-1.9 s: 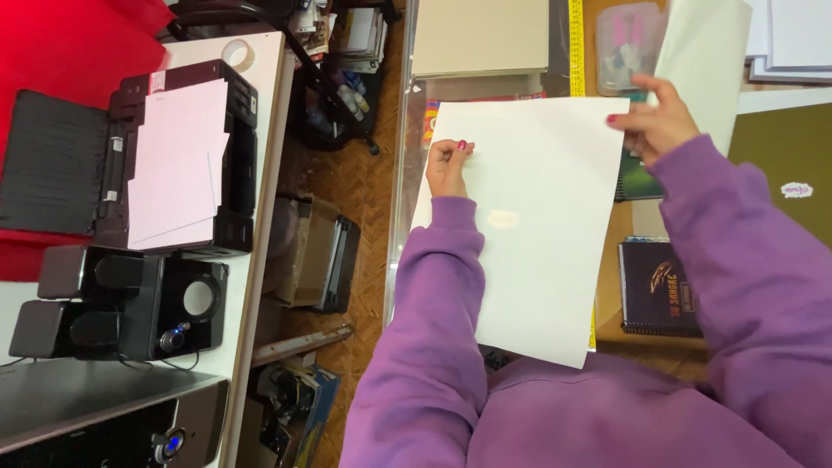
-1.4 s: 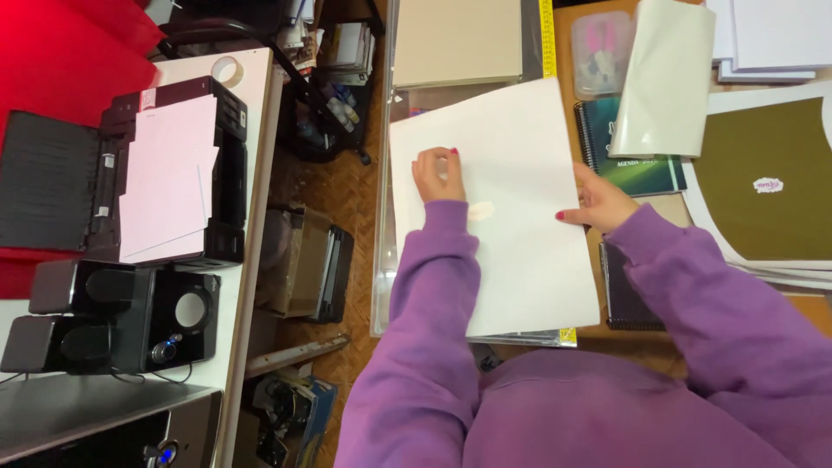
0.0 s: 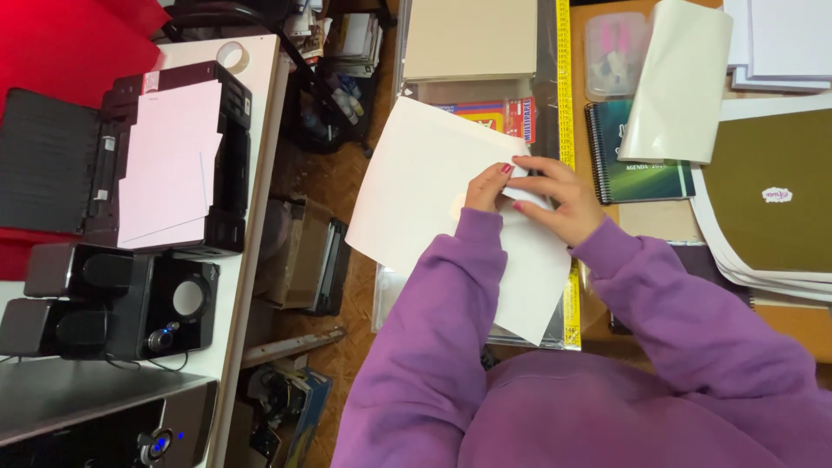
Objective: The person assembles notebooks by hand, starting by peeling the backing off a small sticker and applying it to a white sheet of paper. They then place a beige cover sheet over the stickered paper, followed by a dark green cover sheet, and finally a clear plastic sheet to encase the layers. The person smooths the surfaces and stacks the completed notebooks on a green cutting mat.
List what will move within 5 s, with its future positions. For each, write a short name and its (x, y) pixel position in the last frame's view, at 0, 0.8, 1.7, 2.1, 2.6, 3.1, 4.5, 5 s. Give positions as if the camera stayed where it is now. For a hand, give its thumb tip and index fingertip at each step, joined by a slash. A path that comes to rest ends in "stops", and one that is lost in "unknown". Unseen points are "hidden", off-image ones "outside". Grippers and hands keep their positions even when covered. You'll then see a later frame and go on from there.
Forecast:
left hand: (507, 168)/(516, 171) (526, 187)/(530, 195) (532, 184)/(535, 195) (533, 185)/(538, 196) (535, 186)/(539, 195) (534, 186)/(536, 198) (543, 196)/(541, 213) (548, 201)/(544, 218)
right hand: (514, 203)/(506, 182) (528, 196)/(533, 194) (533, 196)/(540, 190) (534, 194)/(544, 191) (533, 192)/(543, 189) (533, 195)/(543, 190) (540, 207)/(547, 206) (549, 197)/(549, 208)

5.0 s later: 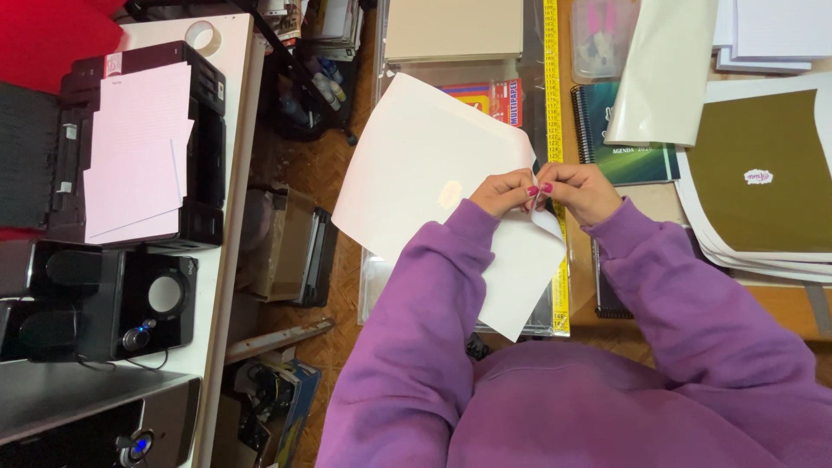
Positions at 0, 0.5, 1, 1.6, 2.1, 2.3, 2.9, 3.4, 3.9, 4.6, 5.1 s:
right hand: (539, 185)/(539, 197) (534, 190)/(536, 199) (534, 194)/(538, 201) (533, 199)/(534, 202) (537, 195)/(543, 196) (536, 194)/(542, 197) (537, 197)/(544, 199) (536, 203)/(542, 203) (545, 193)/(544, 201) (546, 194)/(543, 201) (537, 193)/(541, 196)

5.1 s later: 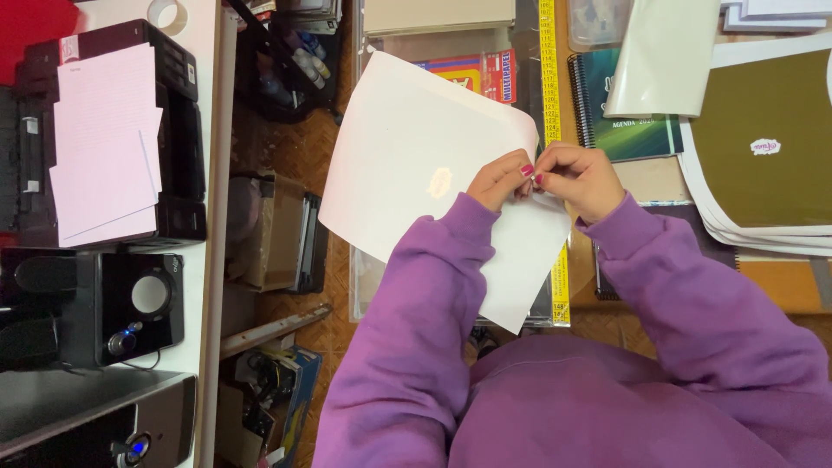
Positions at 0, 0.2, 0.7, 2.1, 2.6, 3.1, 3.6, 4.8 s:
white printed adhesive sheet: (441, 185) (440, 185) (440, 185) (441, 185) (440, 185) (438, 183) (437, 184) (510, 183)
glossy cream backing paper: hidden hidden hidden hidden (445, 188) (479, 208) (495, 207) (440, 191)
left hand: (530, 169)/(529, 193) (531, 169)/(528, 192) (529, 176)/(527, 194) (530, 182)/(529, 196) (520, 176)/(517, 188) (503, 174)/(502, 180) (533, 163)/(514, 182) (399, 200)/(391, 205)
right hand: (532, 178)/(536, 181) (532, 174)/(535, 180) (535, 176)/(537, 182) (535, 181)/(539, 186) (564, 164)/(565, 170) (599, 159)/(590, 160) (573, 170)/(572, 169) (582, 169)/(582, 165)

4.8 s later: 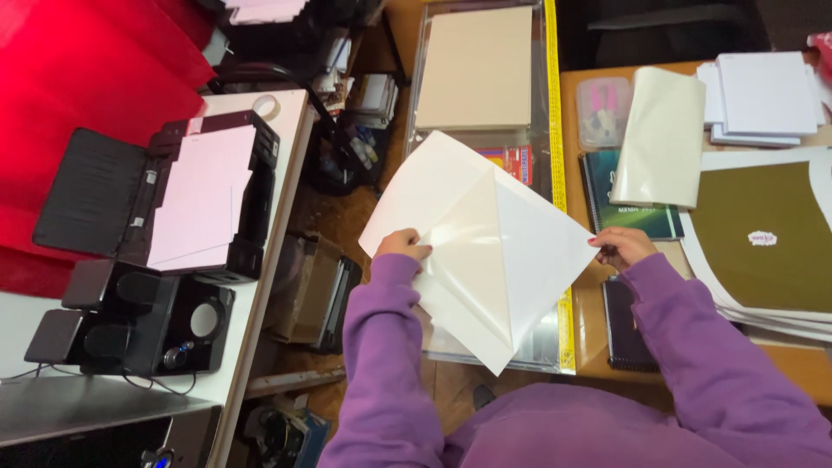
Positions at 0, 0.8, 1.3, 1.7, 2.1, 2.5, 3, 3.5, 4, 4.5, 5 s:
white printed adhesive sheet: (526, 247) (534, 241) (531, 240) (535, 243) (529, 241) (526, 245) (544, 247) (522, 277) (514, 257) (524, 273) (503, 284)
glossy cream backing paper: (465, 247) (462, 243) (472, 247) (477, 249) (477, 240) (471, 241) (485, 251) (473, 232) (471, 211) (494, 218) (506, 202)
left hand: (429, 252)/(422, 256) (418, 250)/(407, 247) (415, 242)/(401, 238) (423, 259)/(422, 267) (509, 324)/(502, 315) (514, 323)/(509, 313) (499, 309)/(490, 310) (432, 232)/(426, 230) (425, 190)/(419, 187) (453, 191)/(455, 178) (496, 253)/(500, 201)
right hand: (593, 243)/(593, 239) (611, 227)/(596, 223) (607, 253)/(584, 261) (552, 293)/(553, 278) (525, 302)/(523, 279) (526, 313)/(526, 299) (532, 319)/(522, 294) (535, 319)/(511, 297) (542, 324)/(518, 295) (511, 350)/(506, 323) (468, 334)/(459, 297)

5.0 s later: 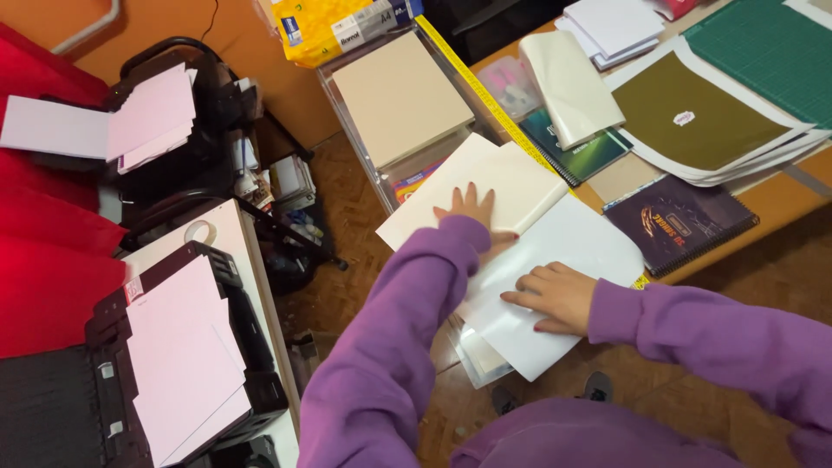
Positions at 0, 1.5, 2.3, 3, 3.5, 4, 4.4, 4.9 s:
white printed adhesive sheet: (539, 260) (516, 257) (527, 283) (525, 269) (518, 262) (532, 289) (522, 270) (521, 267)
glossy cream backing paper: (501, 189) (489, 195) (497, 226) (494, 214) (486, 207) (481, 222) (482, 225) (467, 195)
left hand: (521, 235)/(491, 192) (453, 181)/(451, 160) (464, 214)/(466, 208) (442, 240)/(452, 205) (446, 222)/(452, 189) (453, 225)/(450, 192) (452, 226)/(450, 192) (508, 250)/(491, 223)
right hand: (534, 325)/(506, 297) (489, 147)/(483, 136) (502, 175)/(505, 179) (513, 169)/(513, 173) (505, 175)/(498, 173) (542, 273)/(512, 238) (516, 222)/(508, 212) (507, 219)/(507, 205)

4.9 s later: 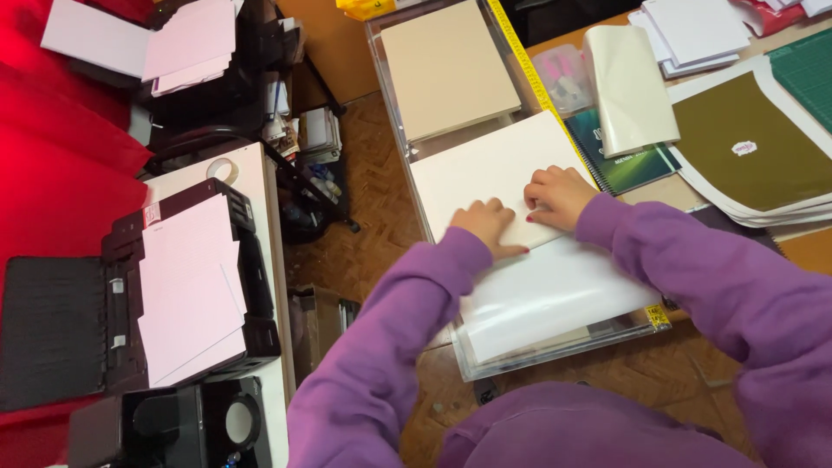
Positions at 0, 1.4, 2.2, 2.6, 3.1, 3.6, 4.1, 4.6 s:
white printed adhesive sheet: (533, 273) (521, 264) (520, 256) (518, 239) (520, 236) (517, 237) (515, 235) (524, 243)
glossy cream backing paper: (494, 189) (512, 185) (510, 190) (514, 180) (500, 170) (475, 153) (455, 109) (434, 79)
left hand: (524, 253)/(513, 222) (497, 240)/(505, 214) (490, 235)/(490, 234) (478, 209)/(483, 208) (453, 167)/(456, 168) (430, 139)/(428, 142) (400, 74)/(398, 77) (363, 32)/(370, 40)
right hand: (529, 222)/(533, 208) (540, 279)/(533, 269) (533, 294)/(520, 270) (532, 294)/(519, 270) (537, 296)/(521, 273) (539, 297)/(522, 277) (538, 295)/(524, 276) (550, 299)/(539, 282)

